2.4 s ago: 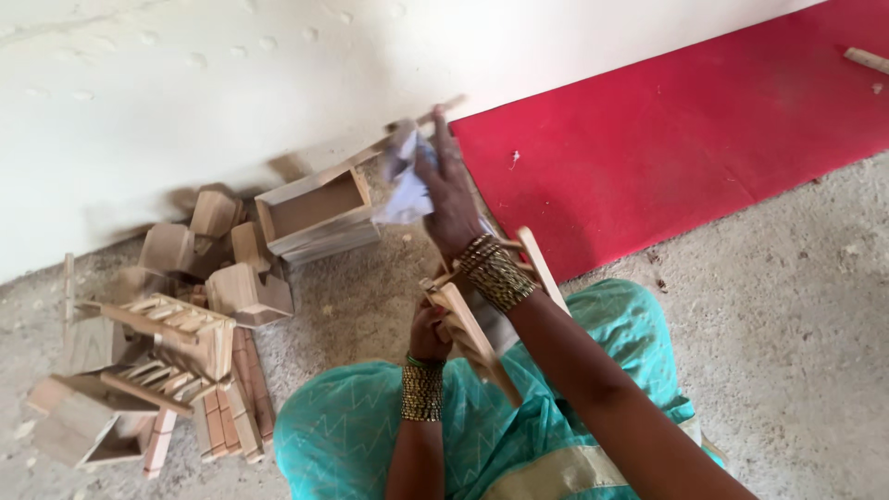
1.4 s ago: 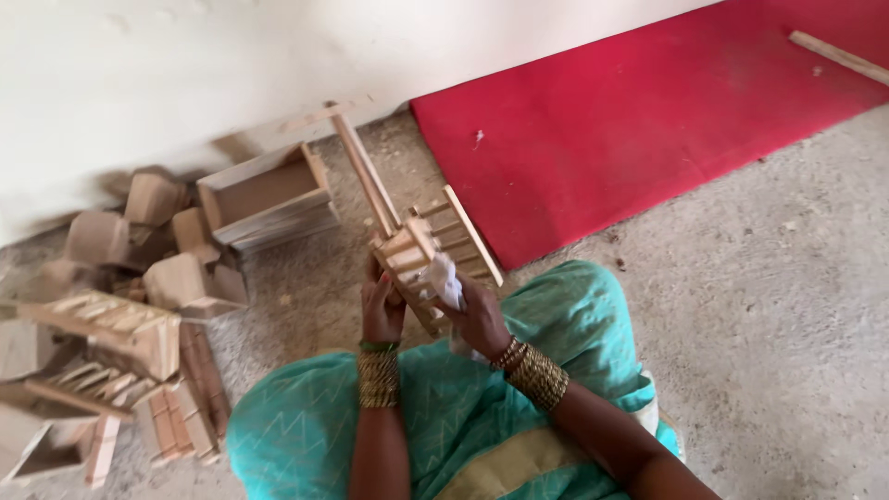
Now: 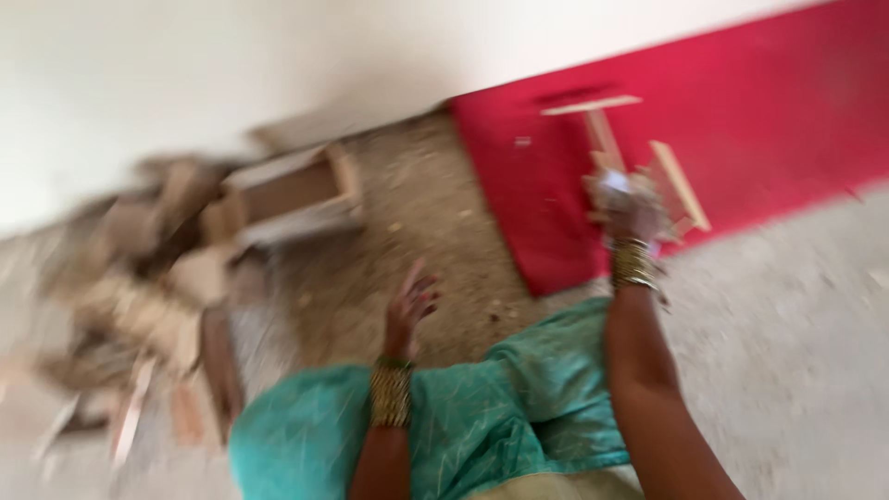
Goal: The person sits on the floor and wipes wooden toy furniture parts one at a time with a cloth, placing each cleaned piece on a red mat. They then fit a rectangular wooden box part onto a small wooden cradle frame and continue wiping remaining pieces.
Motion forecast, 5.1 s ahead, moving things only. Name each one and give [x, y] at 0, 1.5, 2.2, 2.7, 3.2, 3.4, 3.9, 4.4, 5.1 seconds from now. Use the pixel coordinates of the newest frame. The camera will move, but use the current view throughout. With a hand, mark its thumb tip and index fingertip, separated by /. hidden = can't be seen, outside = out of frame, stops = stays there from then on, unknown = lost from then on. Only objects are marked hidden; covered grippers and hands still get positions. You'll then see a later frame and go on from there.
white wiping cloth: [614, 185] [517, 239] [444, 287] [406, 274] [449, 267] [458, 296] [408, 267] [441, 260] [487, 257]
shallow rectangular wooden box: [292, 192] [423, 265] [430, 288] [431, 286] [426, 290] [426, 289] [428, 286] [424, 290] [459, 270]
left hand: [423, 289]/[417, 262] [384, 254]/[395, 243] [392, 267]/[416, 271] [394, 264]/[403, 261] [407, 261]/[401, 259] [403, 259]/[399, 258] [396, 264]/[404, 264] [393, 266]/[406, 265] [463, 291]/[445, 264]
right hand: [604, 189]/[625, 193] [539, 218]/[529, 202] [450, 291]/[437, 266] [408, 282]/[393, 256] [452, 275]/[441, 247] [458, 314]/[453, 280] [411, 278]/[397, 248] [441, 271]/[434, 239] [489, 264]/[493, 234]

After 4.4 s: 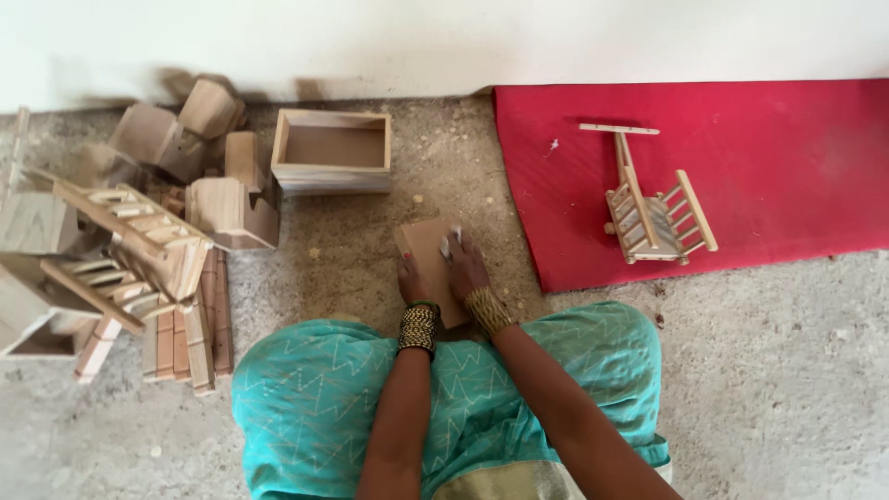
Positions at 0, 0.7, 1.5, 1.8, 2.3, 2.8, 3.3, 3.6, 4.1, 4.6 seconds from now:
white wiping cloth: [451, 242] [503, 246] [485, 243] [478, 258] [506, 245] [514, 234] [513, 220] [480, 220] [487, 223] [447, 241]
shallow rectangular wooden box: [435, 267] [473, 247] [449, 263] [451, 259] [455, 263] [464, 261] [464, 245] [450, 243] stops
left hand: [402, 238]/[413, 241] [472, 276]/[457, 245] [448, 279]/[440, 257] [431, 270]/[435, 253] [453, 279]/[443, 254] [460, 283]/[445, 256] [460, 266]/[433, 225] [452, 255]/[418, 219] [449, 264]/[430, 232] [438, 262]/[413, 237]
right hand: [449, 253]/[448, 220] [502, 254]/[514, 225] [463, 266]/[462, 246] [449, 281]/[447, 261] [472, 268]/[473, 255] [515, 238]/[509, 225] [500, 229]/[503, 210] [462, 242]/[479, 205] [479, 226]/[489, 206] [449, 259]/[439, 232]

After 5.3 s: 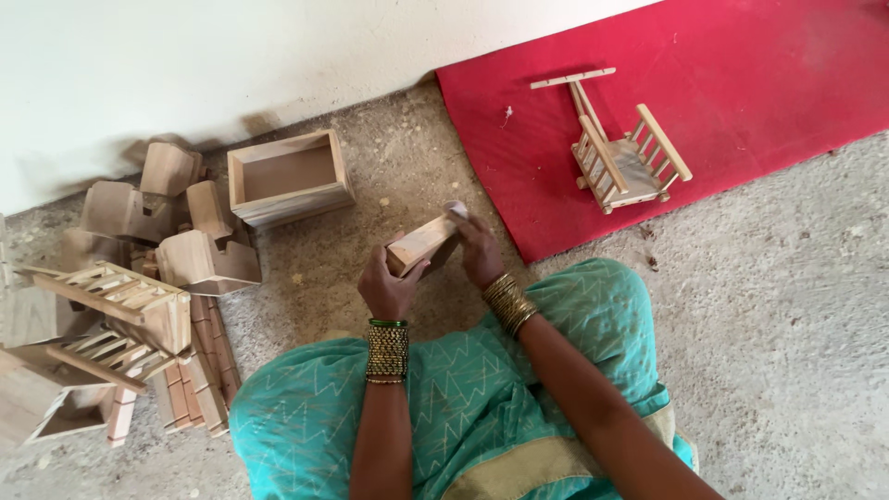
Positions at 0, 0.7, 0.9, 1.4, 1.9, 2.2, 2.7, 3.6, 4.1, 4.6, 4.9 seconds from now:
white wiping cloth: [457, 211] [486, 223] [504, 217] [448, 248] [438, 213] [441, 224] [470, 223] [403, 255] [476, 210] [487, 207] [490, 257]
shallow rectangular wooden box: [424, 244] [451, 257] [453, 255] [440, 231] [426, 243] [440, 244] [439, 252] [453, 239] [441, 249] [435, 249] [435, 267]
left hand: [427, 260]/[395, 238] [450, 274]/[423, 254] [460, 278]/[441, 255] [456, 262]/[452, 245] [435, 267]/[415, 245] [437, 269]/[423, 246] [431, 266]/[407, 227] [400, 256]/[404, 241] [433, 268]/[405, 249] [422, 261]/[391, 243] [372, 248]/[383, 249]
right hand: [458, 232]/[444, 213] [471, 209]/[469, 214] [486, 207]/[489, 205] [435, 264]/[433, 243] [445, 232]/[428, 220] [454, 246]/[428, 230] [472, 246]/[460, 212] [419, 276]/[396, 249] [479, 238]/[465, 216] [479, 233]/[468, 206] [494, 235]/[481, 218]

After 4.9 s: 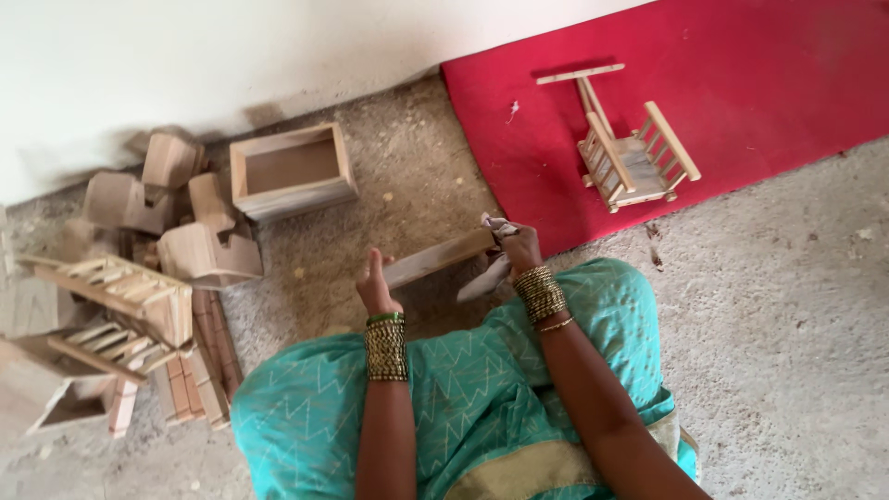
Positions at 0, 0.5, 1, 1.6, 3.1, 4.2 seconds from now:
white wiping cloth: [493, 254] [513, 233] [459, 220] [421, 247] [570, 186] [497, 205]
shallow rectangular wooden box: [438, 262] [441, 248] [439, 231] [456, 239] [584, 163] [585, 164]
shallow rectangular wooden box: [290, 168] [290, 168] [290, 168] [290, 168] [290, 168] [413, 221]
left hand: [375, 242]/[385, 244] [402, 257]/[398, 253] [413, 244]/[390, 230] [418, 248]/[398, 231] [402, 233]/[379, 214] [343, 215]/[359, 199]
right hand: [498, 231]/[485, 214] [523, 219]/[510, 211] [463, 245]/[460, 216] [441, 266]/[429, 245] [566, 173]/[577, 181] [494, 195]/[497, 194]

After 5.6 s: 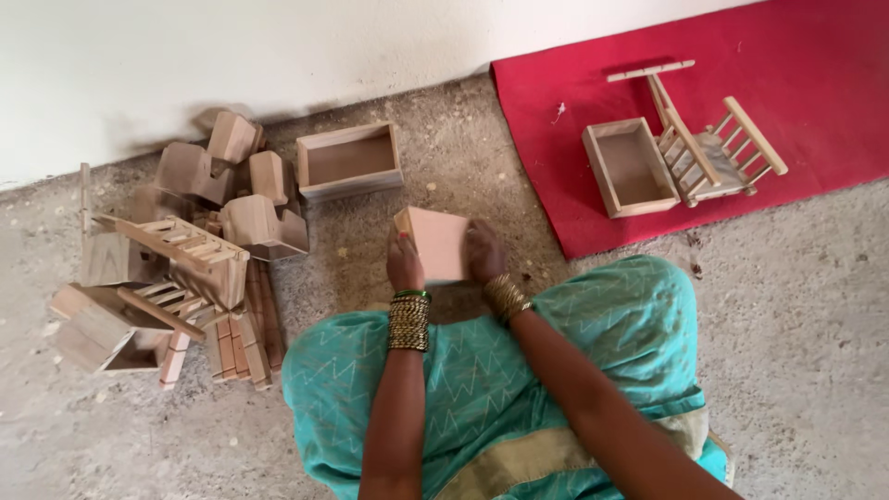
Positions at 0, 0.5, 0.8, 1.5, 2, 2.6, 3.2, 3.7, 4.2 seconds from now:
white wiping cloth: hidden [467, 206] hidden hidden hidden [519, 243] [503, 205] [489, 200] [445, 239]
shallow rectangular wooden box: [438, 246] [462, 252] [469, 258] [492, 247] [489, 231] [486, 235] [478, 228] [495, 217] [456, 209]
left hand: [400, 221]/[401, 220] [433, 233]/[429, 215] [436, 236]/[436, 231] [450, 230]/[456, 230] [476, 244]/[463, 226] [484, 250]/[458, 217] [454, 247]/[436, 221] [475, 241]/[453, 208] [446, 234]/[421, 210]
right hand: [462, 222]/[457, 215] [462, 180]/[451, 194] [465, 197]/[458, 211] [524, 168]/[513, 183] [439, 224]/[444, 221] [519, 200]/[509, 193] [525, 196]/[511, 192] [478, 224]/[473, 202] [445, 277]/[441, 260]

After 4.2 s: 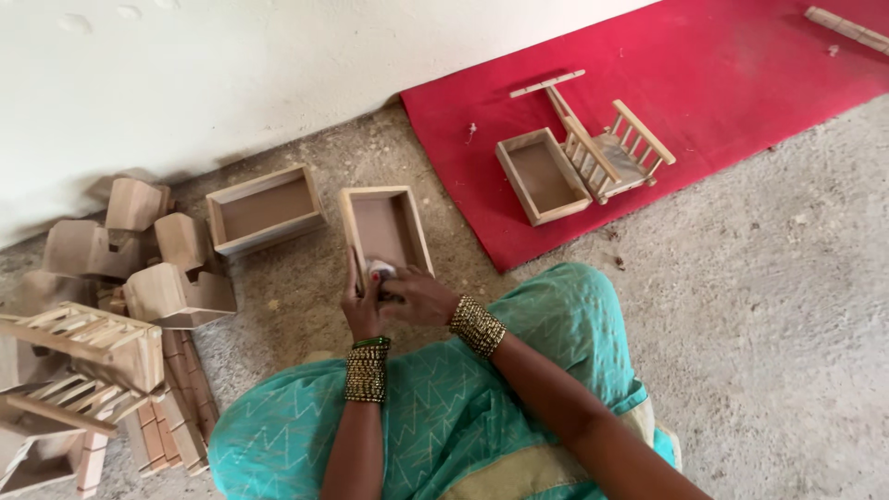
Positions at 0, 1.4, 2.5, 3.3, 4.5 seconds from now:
white wiping cloth: [381, 272] [553, 192] [548, 192] [527, 180] [468, 227]
shallow rectangular wooden box: [386, 240] [548, 166] stops
shallow rectangular wooden box: [264, 208] [264, 208] [264, 208] [264, 208] [398, 241]
left hand: [381, 267]/[353, 246] [416, 283]/[376, 246] [417, 287]/[378, 244] [375, 258]/[349, 224] [341, 249]/[346, 249]
right hand: [387, 310]/[380, 294] [562, 204]/[553, 206] [561, 202]/[546, 204] [526, 204]/[512, 186] [464, 230]/[457, 213]

